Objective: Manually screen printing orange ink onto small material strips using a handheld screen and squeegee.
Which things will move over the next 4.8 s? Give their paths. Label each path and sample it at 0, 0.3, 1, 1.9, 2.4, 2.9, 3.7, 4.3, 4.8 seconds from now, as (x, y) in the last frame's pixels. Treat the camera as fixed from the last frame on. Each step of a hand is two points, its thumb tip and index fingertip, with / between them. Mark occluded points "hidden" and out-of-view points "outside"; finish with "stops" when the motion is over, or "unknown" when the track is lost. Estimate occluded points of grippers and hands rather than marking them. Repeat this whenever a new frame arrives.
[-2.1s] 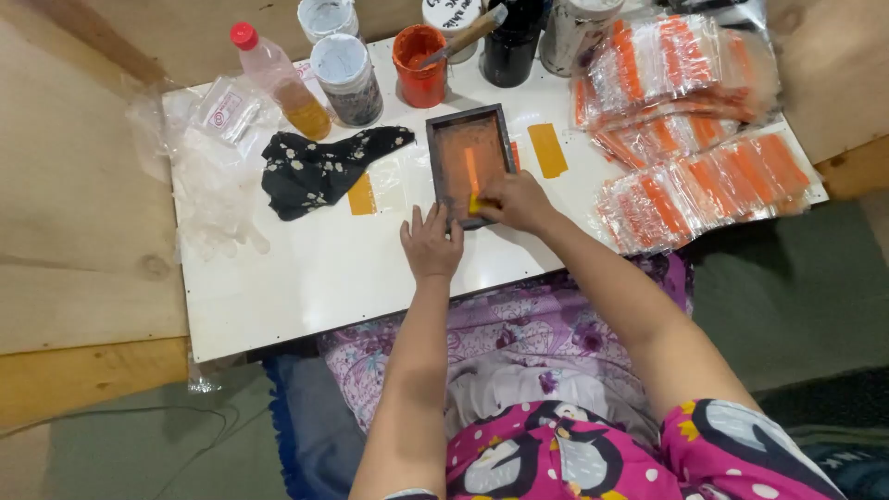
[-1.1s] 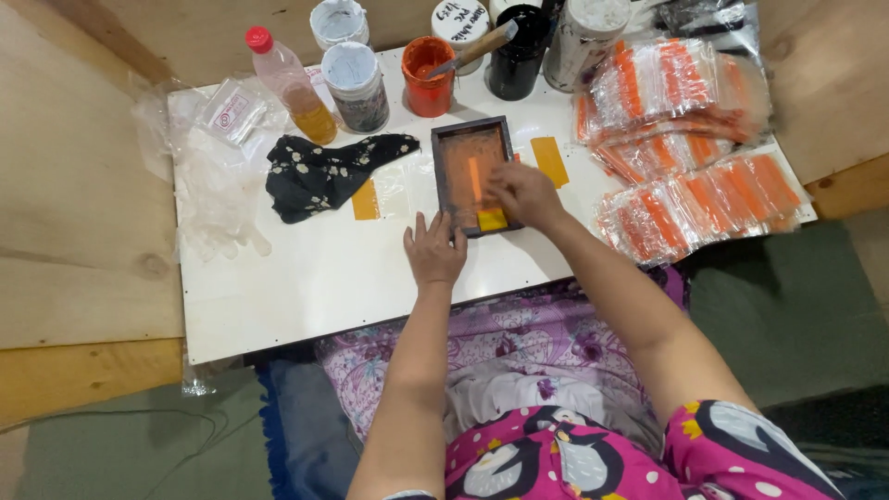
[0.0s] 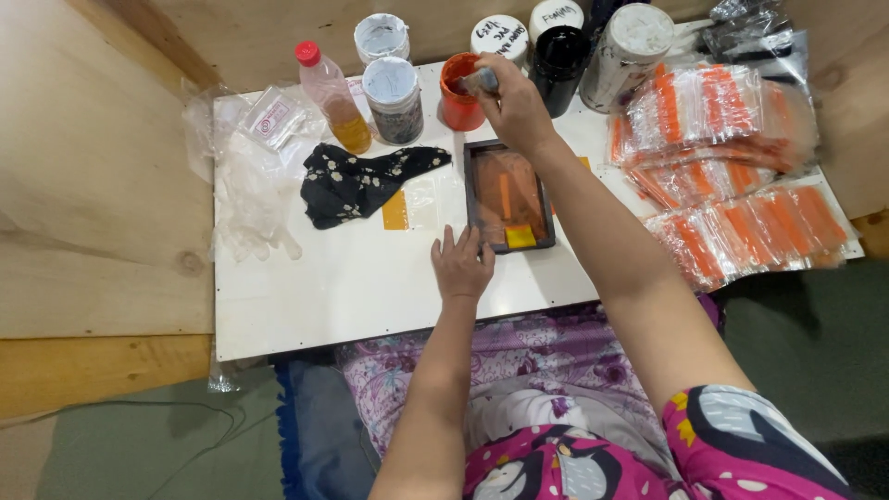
wooden-handled ink spatula: (479, 81) (518, 78) (529, 115) (525, 116) (530, 99) (522, 117) (523, 127) (518, 123) (562, 192)
right hand: (481, 89)/(474, 62) (543, 78)/(546, 65) (598, 127)/(588, 138) (597, 133)/(570, 147) (613, 132)/(570, 142) (589, 138)/(556, 151) (544, 155)/(560, 157) (546, 161)/(544, 154) (604, 222)/(607, 208)

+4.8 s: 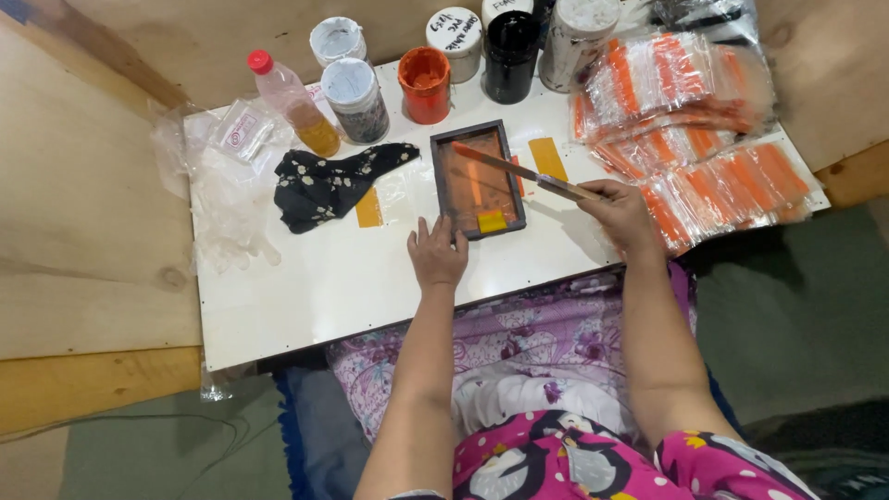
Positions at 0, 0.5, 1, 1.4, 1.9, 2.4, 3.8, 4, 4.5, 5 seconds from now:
wooden-handled ink spatula: (535, 176) (541, 172) (539, 172) (541, 170) (543, 173) (539, 171) (510, 182) (510, 188) (521, 186) (526, 180)
right hand: (576, 201)/(579, 187) (576, 186)/(580, 175) (571, 186)/(576, 175) (575, 181)/(580, 172) (573, 185)/(580, 175) (571, 180)/(576, 172) (542, 206)/(528, 197) (548, 207)/(531, 200) (562, 205)/(544, 200) (579, 202)/(556, 196)

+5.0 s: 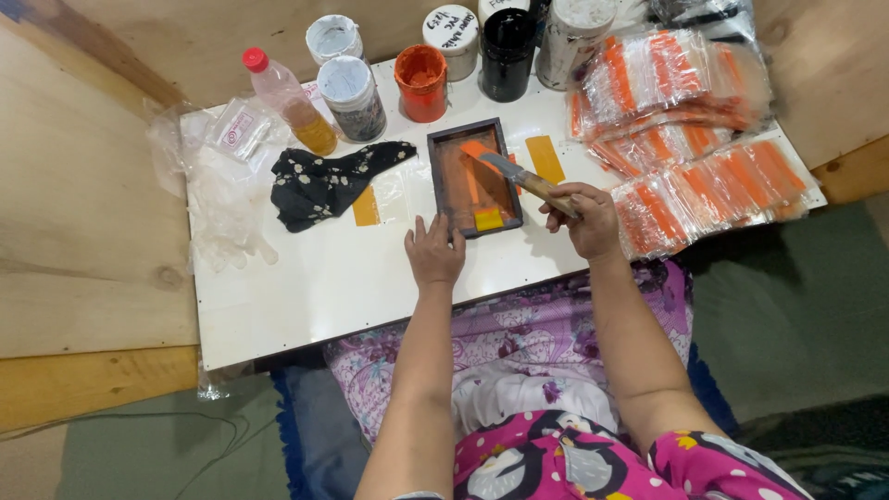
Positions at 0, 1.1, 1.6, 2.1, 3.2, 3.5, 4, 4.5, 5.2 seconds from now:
small yellow squeegee: (488, 218) (488, 218) (488, 218) (488, 218) (488, 218) (489, 218) (482, 207) (485, 177) (489, 147)
wooden-handled ink spatula: (521, 176) (536, 169) (532, 173) (534, 168) (467, 52) stops
left hand: (455, 231)/(445, 217) (455, 231)/(445, 216) (456, 231)/(445, 217) (455, 231)/(446, 216) (459, 233)/(448, 218) (458, 231)/(448, 218) (458, 230)/(449, 217) (471, 230)/(450, 217) (479, 232)/(451, 218)
right hand: (572, 198)/(550, 192) (611, 203)/(588, 192) (606, 204)/(583, 196) (609, 200)/(586, 192) (521, 87)/(535, 62) (488, 224)/(491, 202) (491, 212)/(482, 206) (493, 183)/(492, 174) (498, 152)/(495, 142)

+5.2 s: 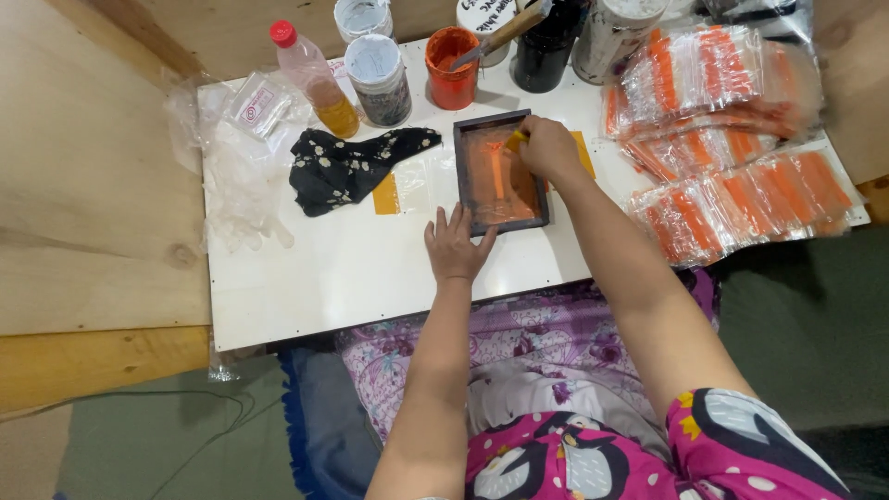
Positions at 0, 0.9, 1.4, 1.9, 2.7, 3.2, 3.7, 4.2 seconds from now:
small yellow squeegee: (514, 139) (510, 133) (501, 134) (491, 135) (491, 142) (494, 151) (496, 171) (497, 203)
right hand: (523, 145)/(520, 134) (520, 137)/(517, 127) (518, 133)/(511, 132) (506, 134)/(494, 132) (507, 140)/(495, 143) (503, 156)/(494, 154) (507, 178)/(499, 174) (503, 208)/(497, 203)

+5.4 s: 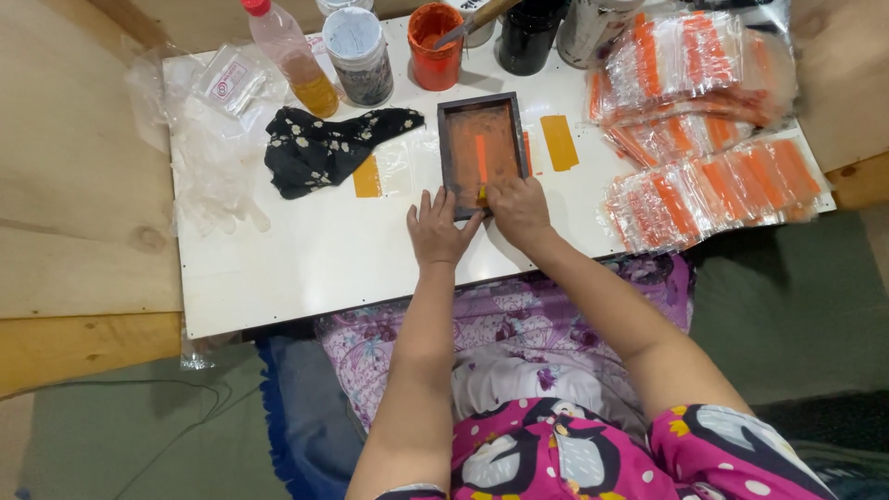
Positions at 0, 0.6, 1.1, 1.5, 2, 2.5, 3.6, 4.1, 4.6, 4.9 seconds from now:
small yellow squeegee: (483, 196) (500, 182) (488, 194) (493, 173) (500, 185) (522, 165) (481, 118) (467, 125) (476, 159) (476, 188)
right hand: (501, 194)/(497, 199) (510, 183)/(507, 181) (494, 190)/(495, 194) (499, 175)/(500, 172) (509, 184)/(511, 189) (526, 159)/(529, 156) (492, 124)/(486, 115) (471, 130)/(463, 127) (493, 177)/(485, 161) (488, 191)/(479, 187)

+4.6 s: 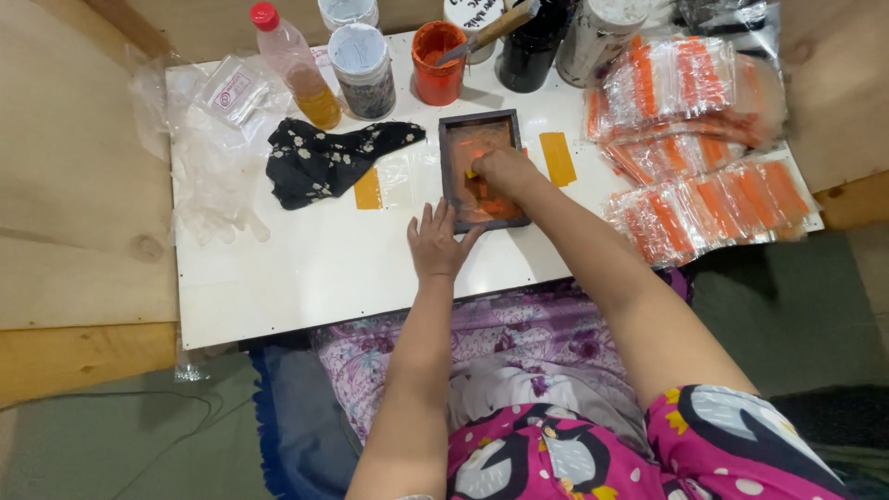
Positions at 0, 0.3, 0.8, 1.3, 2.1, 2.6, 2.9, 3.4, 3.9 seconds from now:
small yellow squeegee: (474, 172) (473, 202) (484, 138) (470, 131) (480, 127) (471, 154) (474, 189) (488, 138) (478, 146)
right hand: (490, 191)/(482, 174) (485, 205)/(476, 200) (491, 139)/(485, 130) (480, 132)/(478, 135) (486, 130)/(485, 126) (473, 156)/(474, 154) (483, 198)/(481, 192) (495, 140)/(490, 133) (488, 152)/(482, 150)

